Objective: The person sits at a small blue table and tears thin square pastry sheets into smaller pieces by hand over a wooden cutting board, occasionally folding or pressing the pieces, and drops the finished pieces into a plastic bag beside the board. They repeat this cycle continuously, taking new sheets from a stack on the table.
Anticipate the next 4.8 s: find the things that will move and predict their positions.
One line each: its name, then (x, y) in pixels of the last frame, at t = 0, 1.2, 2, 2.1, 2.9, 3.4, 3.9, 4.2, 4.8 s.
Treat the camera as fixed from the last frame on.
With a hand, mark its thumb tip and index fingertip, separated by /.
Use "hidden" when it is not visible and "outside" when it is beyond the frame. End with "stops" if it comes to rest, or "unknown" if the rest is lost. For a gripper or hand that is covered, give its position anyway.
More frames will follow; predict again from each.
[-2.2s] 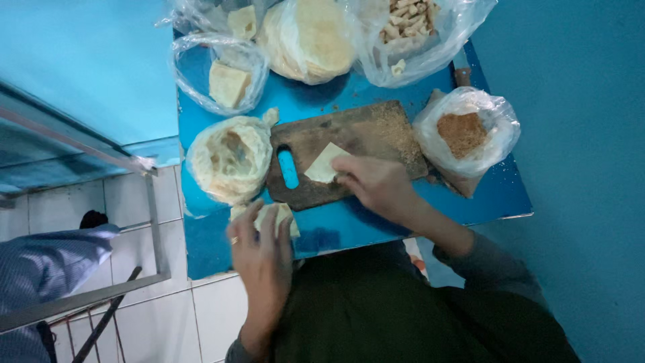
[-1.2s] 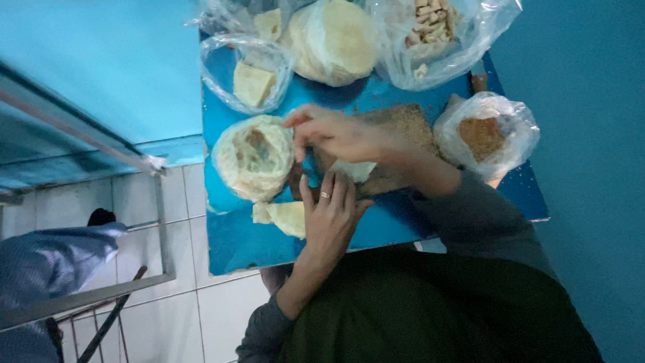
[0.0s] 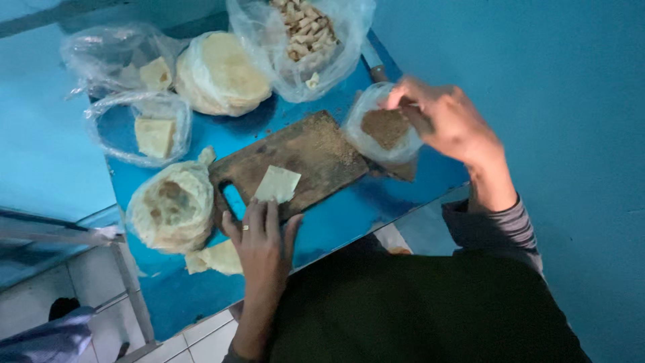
left hand: (298, 218)/(271, 201) (261, 200)/(253, 198) (268, 192)/(265, 187) (269, 192)/(267, 183) (275, 192)/(272, 190) (269, 189)/(267, 182) (270, 189)/(268, 181) (275, 195)/(270, 184) (275, 198)/(273, 192)
right hand: (409, 120)/(391, 106) (281, 199)/(272, 186) (287, 179)/(279, 155) (288, 179)/(281, 154) (289, 186)/(277, 157) (287, 187)/(278, 169) (284, 183)/(275, 168) (285, 184)/(281, 171) (286, 188)/(287, 180)

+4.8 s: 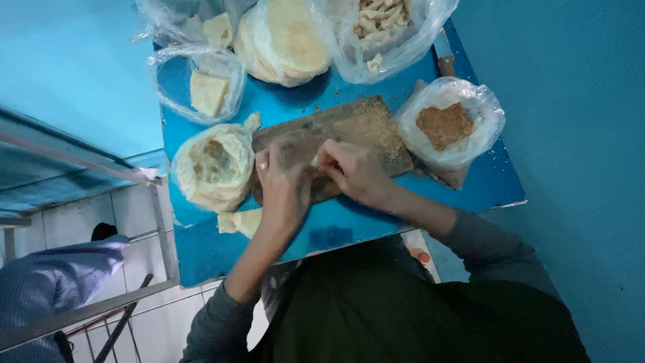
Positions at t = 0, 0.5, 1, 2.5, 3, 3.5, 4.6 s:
small stack of pastry sheets: (249, 222) (249, 222) (249, 222) (305, 216) (349, 136) (301, 169) (308, 185)
left hand: (309, 176)/(308, 169) (288, 169)/(291, 144) (216, 239)/(201, 219) (297, 221)/(282, 208) (274, 220)/(248, 198) (280, 206)/(262, 188) (292, 193)/(312, 191)
right hand: (322, 168)/(325, 160) (318, 163)/(315, 157) (308, 142)/(300, 113) (344, 175)/(325, 134) (348, 145)/(336, 118) (317, 157)/(304, 129) (320, 190)/(316, 171)

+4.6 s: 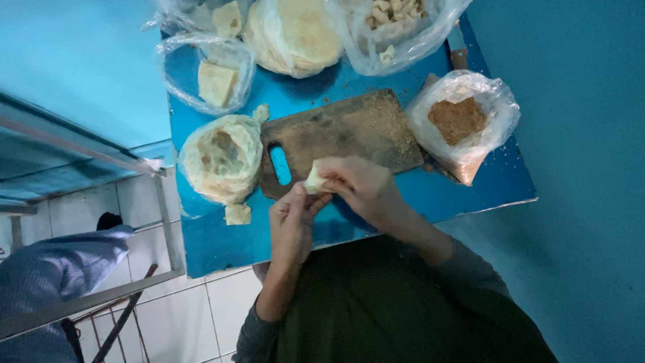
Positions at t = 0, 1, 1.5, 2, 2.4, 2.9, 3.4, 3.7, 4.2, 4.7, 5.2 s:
small stack of pastry sheets: (316, 178) (298, 197) (271, 220) (303, 220) (279, 225) (267, 228) stops
squarish pastry sheet with ragged edge: hidden (344, 166) (321, 163) (323, 165) (323, 165) (321, 165) (309, 152) stops
rounded thin pastry sheet: hidden hidden hidden hidden (356, 176) (399, 184) (380, 190) (361, 154) (338, 168) (314, 183) (324, 175)
left hand: (299, 186)/(319, 184) (285, 207)/(286, 196) (263, 238)/(257, 225) (297, 220)/(298, 215) (274, 225)/(263, 215) (307, 161)/(296, 140) (291, 137)/(298, 124) (296, 135)/(296, 123) (298, 139)/(292, 135) (293, 194)/(288, 171) (306, 182)/(299, 175)
right hand: (327, 184)/(324, 164) (367, 154)/(369, 136) (317, 184)/(311, 149) (316, 216)/(314, 193) (370, 161)/(373, 142) (410, 176)/(419, 161) (391, 180)/(400, 166) (369, 143)/(377, 128) (340, 149)/(342, 139) (331, 182)/(330, 150) (338, 170)/(338, 147)

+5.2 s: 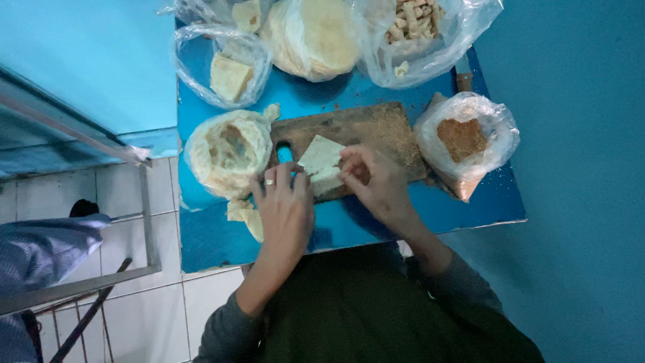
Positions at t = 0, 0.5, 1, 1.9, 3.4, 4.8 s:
rounded thin pastry sheet: (326, 179) (336, 177) (337, 176) (340, 175) (333, 176) (323, 179)
left hand: (307, 185)/(301, 178) (320, 197)/(319, 176) (336, 194)/(332, 176) (328, 194)/(323, 171) (315, 191)/(312, 168) (300, 185)/(292, 173)
right hand: (340, 176)/(342, 154) (348, 171)/(348, 147) (267, 146)/(250, 138) (310, 137)/(295, 154) (335, 153)/(319, 135) (447, 136)/(463, 126)

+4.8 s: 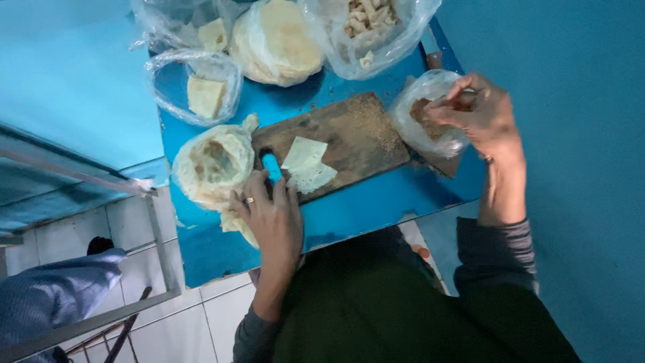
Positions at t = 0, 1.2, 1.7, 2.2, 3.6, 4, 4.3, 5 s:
rounded thin pastry sheet: (313, 178) (315, 178) (313, 182) (310, 176) (305, 167) (311, 167) hidden hidden
left hand: (292, 188)/(282, 177) (300, 185)/(301, 169) (304, 182)/(304, 177) (300, 183)/(299, 174) (297, 168)/(296, 154) (301, 171)/(304, 162) (301, 169)/(301, 161) (278, 167)/(285, 136)
right hand: (427, 116)/(441, 104) (330, 172)/(330, 153) (323, 176)/(324, 157) (318, 189)/(315, 169) (310, 166)/(312, 154) (315, 160)/(314, 146) (315, 168)/(311, 155) (309, 148)/(303, 136)

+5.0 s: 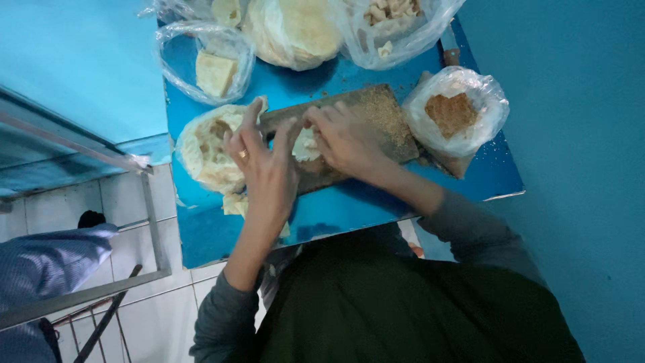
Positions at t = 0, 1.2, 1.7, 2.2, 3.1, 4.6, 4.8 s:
left hand: (284, 153)/(294, 122) (281, 151)/(273, 147) (283, 159)/(272, 155) (294, 152)/(282, 148) (301, 141)/(297, 131) (301, 146)/(297, 141) (300, 158)/(300, 146)
right hand: (316, 136)/(311, 124) (443, 30)/(452, 12) (429, 132)/(429, 125) (393, 120)/(406, 103) (324, 133)/(322, 112) (315, 139)/(312, 115) (316, 142)/(311, 122)

